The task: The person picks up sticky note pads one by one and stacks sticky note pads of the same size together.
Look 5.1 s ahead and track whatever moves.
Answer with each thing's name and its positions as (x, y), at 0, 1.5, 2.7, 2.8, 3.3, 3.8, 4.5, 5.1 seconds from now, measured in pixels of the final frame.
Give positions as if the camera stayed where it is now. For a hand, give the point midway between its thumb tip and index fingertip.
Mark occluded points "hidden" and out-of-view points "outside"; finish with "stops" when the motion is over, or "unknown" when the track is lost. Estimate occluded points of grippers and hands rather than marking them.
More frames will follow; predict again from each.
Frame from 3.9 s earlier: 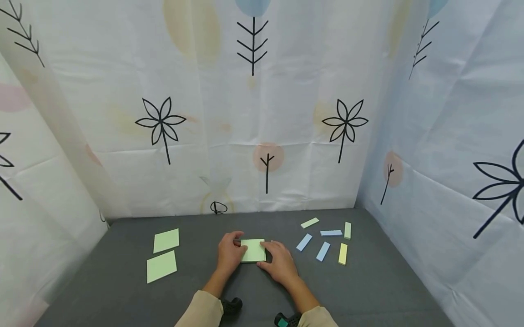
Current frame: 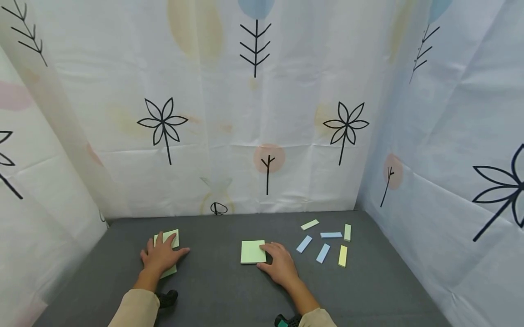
light green square sticky note pad: (166, 241) (202, 243) (213, 249) (213, 249) (213, 249) (213, 251) stops
left hand: (179, 243) (208, 249) (217, 255) (217, 255) (217, 255) (218, 258) (218, 260) (216, 257)

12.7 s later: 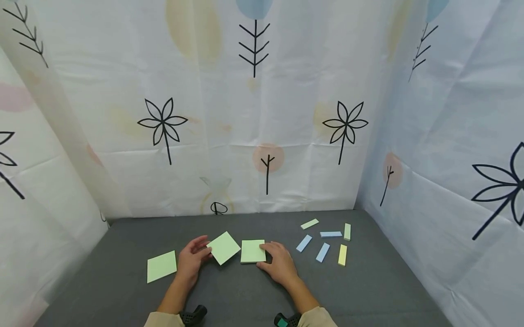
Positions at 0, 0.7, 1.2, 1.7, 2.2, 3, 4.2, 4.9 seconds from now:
light green square sticky note pad: (224, 248) (239, 250) (247, 249) (250, 250) stops
left hand: (207, 244) (223, 242) (230, 237) (235, 241) (238, 243) (240, 243) (232, 247) (218, 257)

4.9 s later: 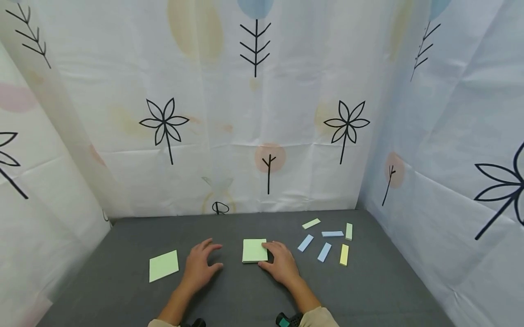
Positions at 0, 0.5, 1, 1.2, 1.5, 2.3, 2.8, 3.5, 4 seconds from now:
light green square sticky note pad: (164, 265) (164, 265) (164, 265) (165, 266) (164, 266) (169, 263) (179, 258) (199, 251) (202, 251)
left hand: (219, 257) (198, 263) (181, 268) (179, 269) (173, 271) (176, 266) (185, 261) (205, 254) (205, 257)

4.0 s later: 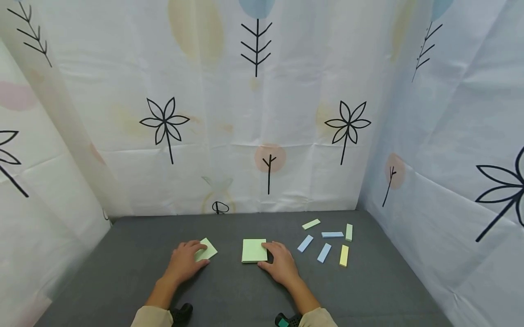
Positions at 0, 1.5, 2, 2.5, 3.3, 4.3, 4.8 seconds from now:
light green square sticky note pad: (201, 251) (203, 253) (207, 254) (216, 250) stops
left hand: (205, 256) (204, 261) (208, 262) (215, 261) stops

